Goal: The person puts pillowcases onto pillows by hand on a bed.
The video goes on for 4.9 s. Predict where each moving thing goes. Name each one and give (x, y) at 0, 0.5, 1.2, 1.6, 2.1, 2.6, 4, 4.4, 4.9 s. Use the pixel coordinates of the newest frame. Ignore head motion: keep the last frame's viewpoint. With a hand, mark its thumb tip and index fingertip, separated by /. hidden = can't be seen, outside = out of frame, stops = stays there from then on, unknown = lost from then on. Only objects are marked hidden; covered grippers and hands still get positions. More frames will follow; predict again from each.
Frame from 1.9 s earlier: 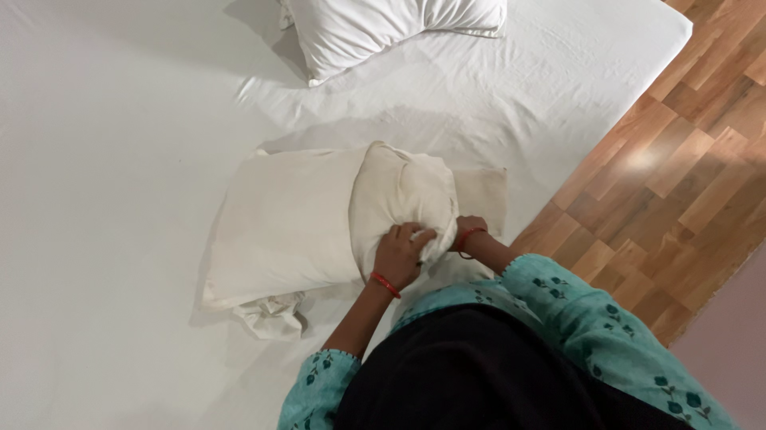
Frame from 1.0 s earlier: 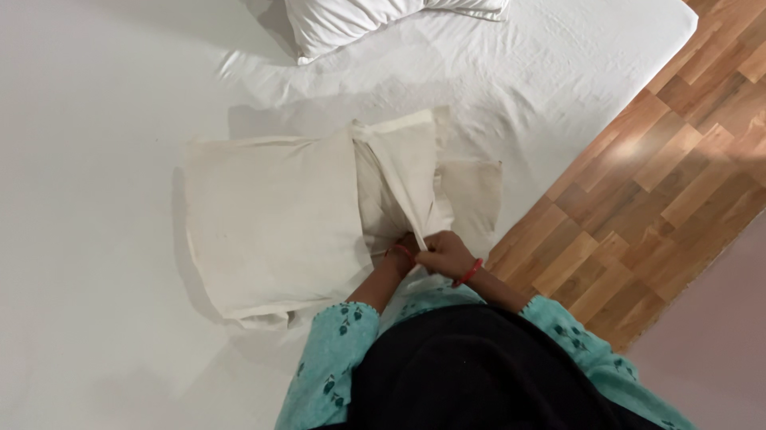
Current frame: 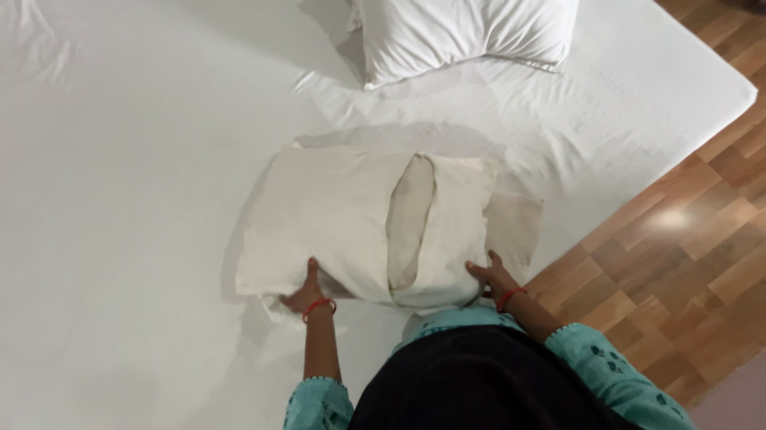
pillow in cream pillowcase: (365, 225) (393, 237) (380, 260) (384, 257) (385, 255) (387, 256) (377, 256) (364, 254) (381, 249)
left hand: (314, 265)/(284, 298) (361, 290)/(361, 285) (418, 272)/(409, 263) (440, 249)/(425, 225) (435, 251)/(429, 229) (436, 253)/(431, 231) (457, 295)/(471, 267) (459, 301)/(454, 293) (439, 298)/(435, 295)
right hand: (469, 262)/(491, 255) (506, 241)/(506, 220) (470, 240)/(470, 232) (464, 230)/(470, 215) (475, 205)/(478, 196) (474, 202)/(474, 199) (478, 249)/(473, 248) (447, 276)/(440, 272) (454, 262)/(448, 259)

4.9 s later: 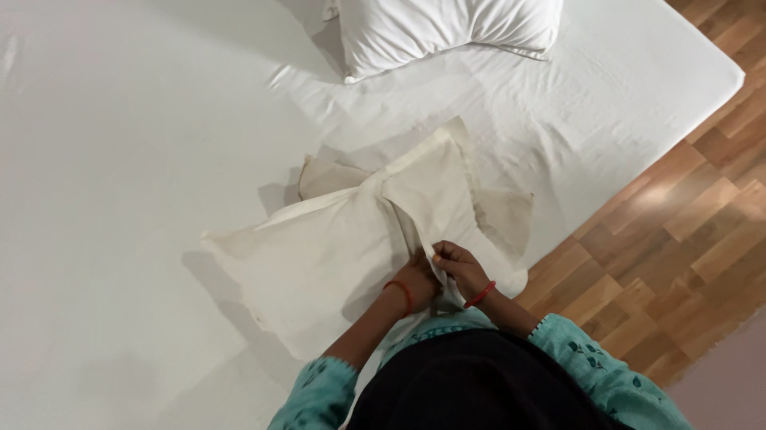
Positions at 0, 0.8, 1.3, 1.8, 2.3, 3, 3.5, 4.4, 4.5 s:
pillow in cream pillowcase: (361, 248) (364, 250) (368, 246) (364, 247) (362, 244) (367, 229) stops
left hand: (424, 295)/(419, 292) (414, 262)/(394, 245) (391, 250)/(392, 249) (408, 251)/(409, 242) (422, 271)/(407, 243) (427, 311)/(408, 261) (425, 314)/(410, 268) (428, 313)/(418, 264) (426, 313)/(418, 264)
right hand: (437, 258)/(431, 254) (420, 255)/(411, 246) (407, 238)/(405, 220) (411, 241)/(407, 233) (443, 282)/(447, 270) (443, 280)/(436, 268) (426, 286)/(422, 282) (441, 301)/(436, 301) (447, 278)/(440, 276)

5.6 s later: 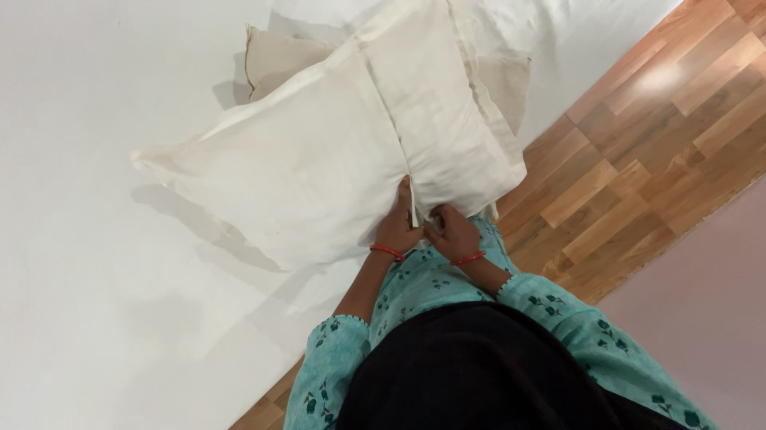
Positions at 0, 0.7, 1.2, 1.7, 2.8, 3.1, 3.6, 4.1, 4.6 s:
pillow in cream pillowcase: (347, 143) (341, 143) (332, 144) (340, 150) (346, 170) (343, 162) stops
left hand: (422, 228)/(401, 173) (424, 234)/(401, 181) (414, 229)/(399, 183) (421, 228)/(406, 181) (418, 223)/(417, 204) (408, 183)/(411, 171) (442, 205)/(430, 192) (416, 142)/(388, 135) (387, 125)/(386, 122)
right hand: (425, 228)/(436, 216) (424, 218)/(421, 218) (440, 202)/(428, 192) (452, 168)/(472, 135) (427, 99)/(436, 103) (443, 57)/(445, 77) (425, 92)/(430, 63) (411, 106)/(411, 89) (394, 117)/(391, 109)

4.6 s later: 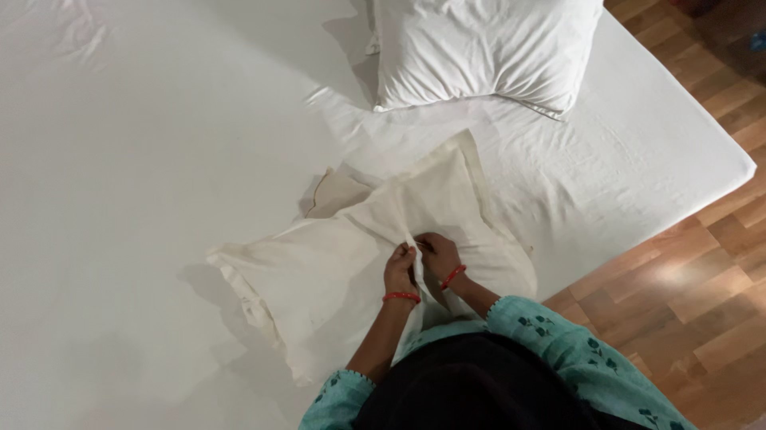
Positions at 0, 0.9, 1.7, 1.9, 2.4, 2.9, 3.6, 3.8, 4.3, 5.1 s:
pillow in cream pillowcase: (377, 263) (375, 261) (388, 240) (388, 240) (388, 238) (398, 244) (398, 252) (401, 256) (378, 251) (380, 235)
left hand: (416, 246)/(416, 243) (447, 287)/(421, 248) (447, 290)/(431, 252) (450, 300)/(436, 259) (438, 300)/(432, 254) (453, 277)/(440, 256) (444, 261)/(439, 263) (450, 263)/(449, 264) (450, 293)/(432, 269) (430, 293)/(424, 256)
right hand: (421, 242)/(420, 236) (453, 284)/(459, 267) (461, 285)/(462, 267) (451, 294)/(449, 280) (464, 293)/(456, 278) (460, 262)/(458, 238) (465, 261)/(457, 251) (460, 269)/(450, 260) (463, 296)/(458, 289) (450, 309)/(453, 300)

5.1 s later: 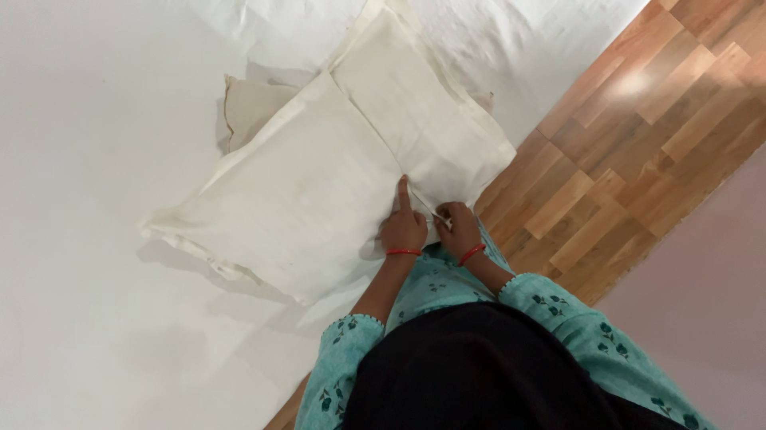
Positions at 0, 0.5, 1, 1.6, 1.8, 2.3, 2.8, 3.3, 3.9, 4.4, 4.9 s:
pillow in cream pillowcase: (341, 167) (346, 171) (340, 176) (341, 186) (338, 188) (339, 196) (343, 215) (335, 203) outside outside outside
bare beige stained pillow: (254, 107) (254, 107) (254, 107) (254, 107) (254, 107) (254, 107) (254, 107) (254, 107) (254, 107) (308, 193) (297, 196)
left hand: (416, 213)/(398, 176) (431, 219)/(408, 179) (435, 227)/(413, 185) (431, 234)/(414, 190) (433, 234)/(411, 189) (434, 229)/(412, 187) (436, 231)/(407, 193) (413, 237)/(406, 210) (409, 166)/(395, 140) (346, 215)/(332, 249) (349, 212)/(361, 216)
right hand: (440, 221)/(441, 211) (438, 214)/(454, 202) (437, 227)/(434, 220) (448, 228)/(444, 227) (438, 207)/(426, 185) (412, 170)/(406, 143) (357, 153)/(323, 102) (353, 172)/(351, 145) outside (408, 93)/(398, 49) (402, 166)/(398, 141)

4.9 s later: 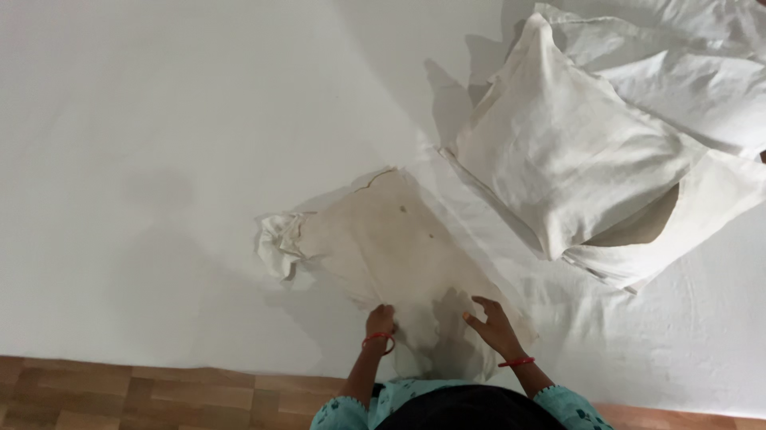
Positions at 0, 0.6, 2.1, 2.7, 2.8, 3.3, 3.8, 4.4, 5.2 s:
bare beige stained pillow: (413, 265) (457, 255) (486, 300) stops
loose white pillowcase: (279, 244) (279, 244) (279, 244) (377, 222) (371, 215) (485, 255) (703, 401) hidden hidden
left hand: (393, 302)/(396, 313) (482, 332)/(476, 333) (379, 236)/(362, 233) (381, 215)/(375, 211) (370, 210)/(360, 202) (403, 270)/(397, 273) (507, 361)/(507, 355) (486, 181)/(524, 132) (532, 297)/(513, 231)
right hand: (464, 313)/(474, 295) (478, 305)/(487, 296) (500, 420)/(500, 410) (497, 401)/(496, 389) (499, 400)/(497, 387) (500, 348)/(494, 334) (572, 279)/(537, 255) (721, 275)/(726, 225) (647, 236)/(625, 202)

